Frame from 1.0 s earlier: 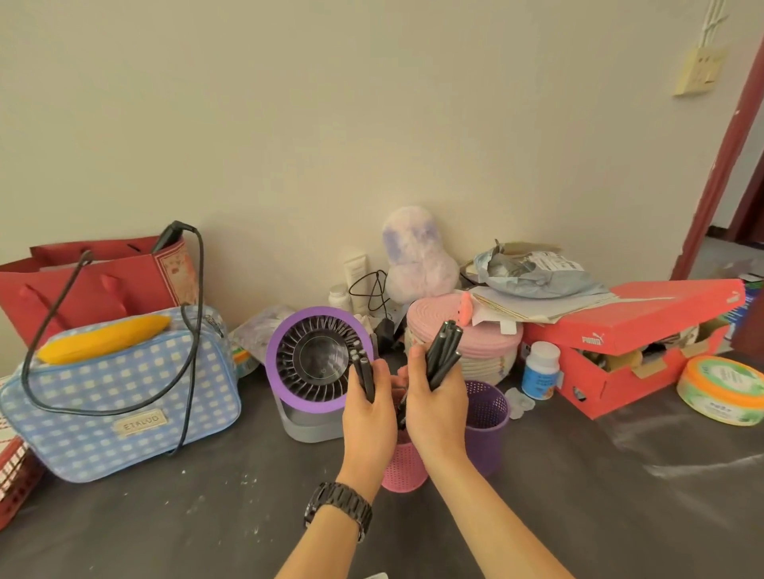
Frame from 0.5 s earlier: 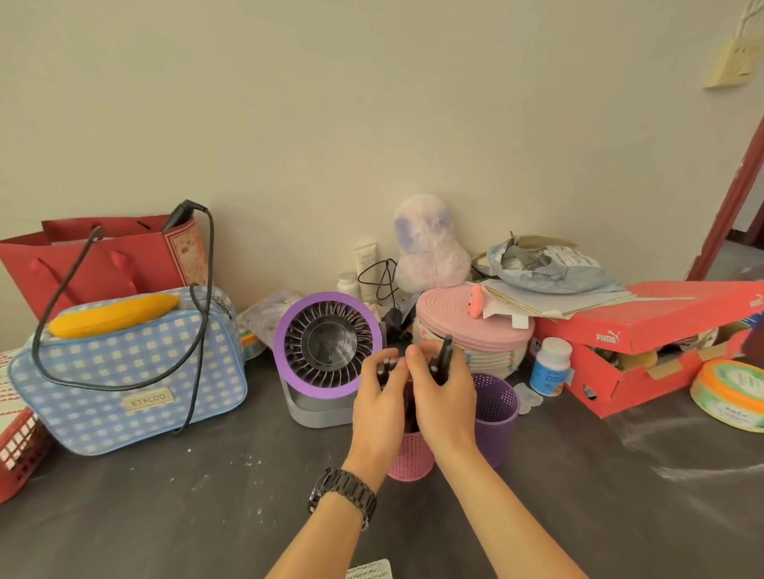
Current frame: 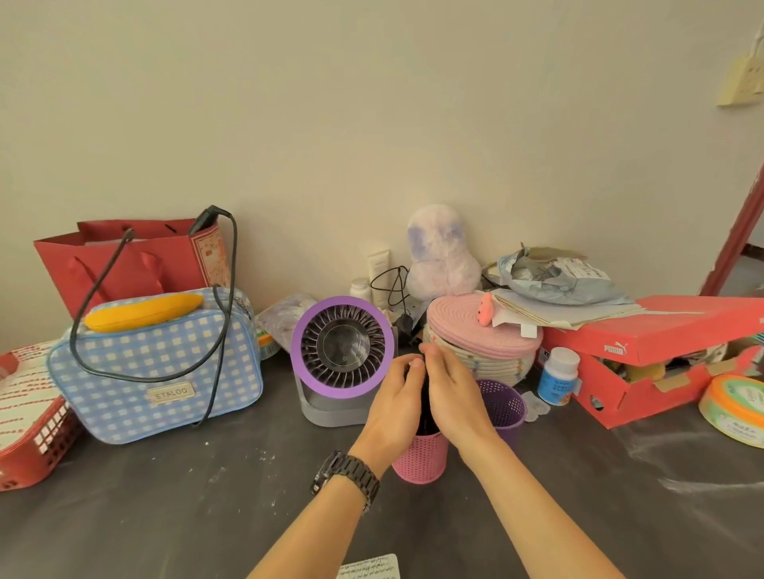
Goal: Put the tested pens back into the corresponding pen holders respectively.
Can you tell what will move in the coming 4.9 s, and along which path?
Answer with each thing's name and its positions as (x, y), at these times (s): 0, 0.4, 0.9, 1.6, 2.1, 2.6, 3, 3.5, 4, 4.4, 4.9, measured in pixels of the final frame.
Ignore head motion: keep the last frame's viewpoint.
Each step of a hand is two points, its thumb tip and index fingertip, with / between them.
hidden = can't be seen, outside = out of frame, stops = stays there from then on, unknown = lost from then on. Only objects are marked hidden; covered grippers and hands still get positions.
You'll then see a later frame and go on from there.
bunch of red-capped markers: hidden hidden outside outside outside outside outside outside outside outside (320, 421)
bunch of red-capped markers: hidden hidden outside outside outside outside outside outside (169, 577) (243, 525) (560, 418)
left hand: (419, 357)/(429, 354) (356, 417)/(364, 393) outside outside outside outside outside outside outside outside (347, 408)/(342, 425)
right hand: (430, 347)/(415, 338) (453, 380)/(445, 368) outside outside outside outside outside outside outside (136, 556)/(172, 533) (508, 388)/(521, 414)

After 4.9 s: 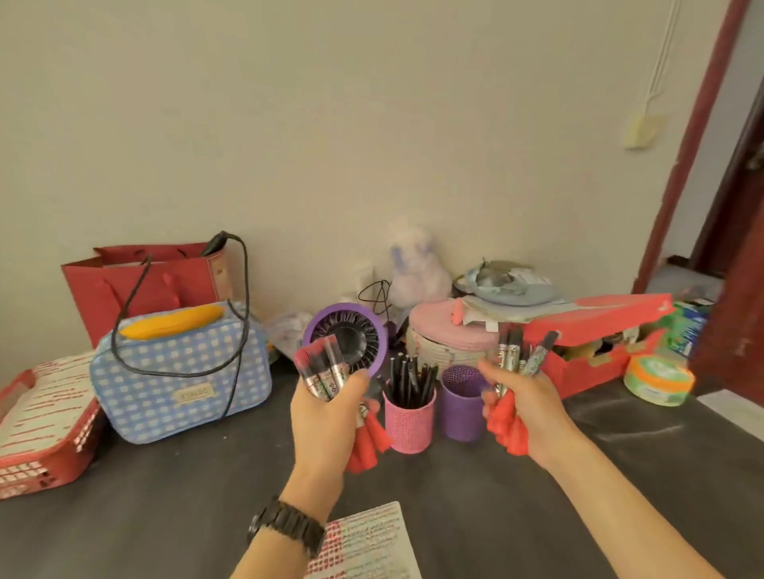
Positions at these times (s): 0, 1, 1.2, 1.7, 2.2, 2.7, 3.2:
bunch of red-capped markers: (338, 392) (449, 328) (455, 331) (462, 345) (456, 367) (451, 387) (451, 387)
bunch of red-capped markers: (513, 384) (461, 390) stops
left hand: (358, 380)/(353, 396) (467, 308)/(450, 302) (474, 322)/(463, 318) (489, 341)/(463, 332) (466, 338)/(470, 344) (467, 318)/(460, 305) (342, 464)/(328, 435)
right hand: (473, 359)/(483, 379) (471, 345)/(474, 341) (481, 343)/(469, 345) (494, 337)/(470, 340) (477, 342)/(462, 345) (476, 345)/(461, 355) (462, 361)/(459, 349)

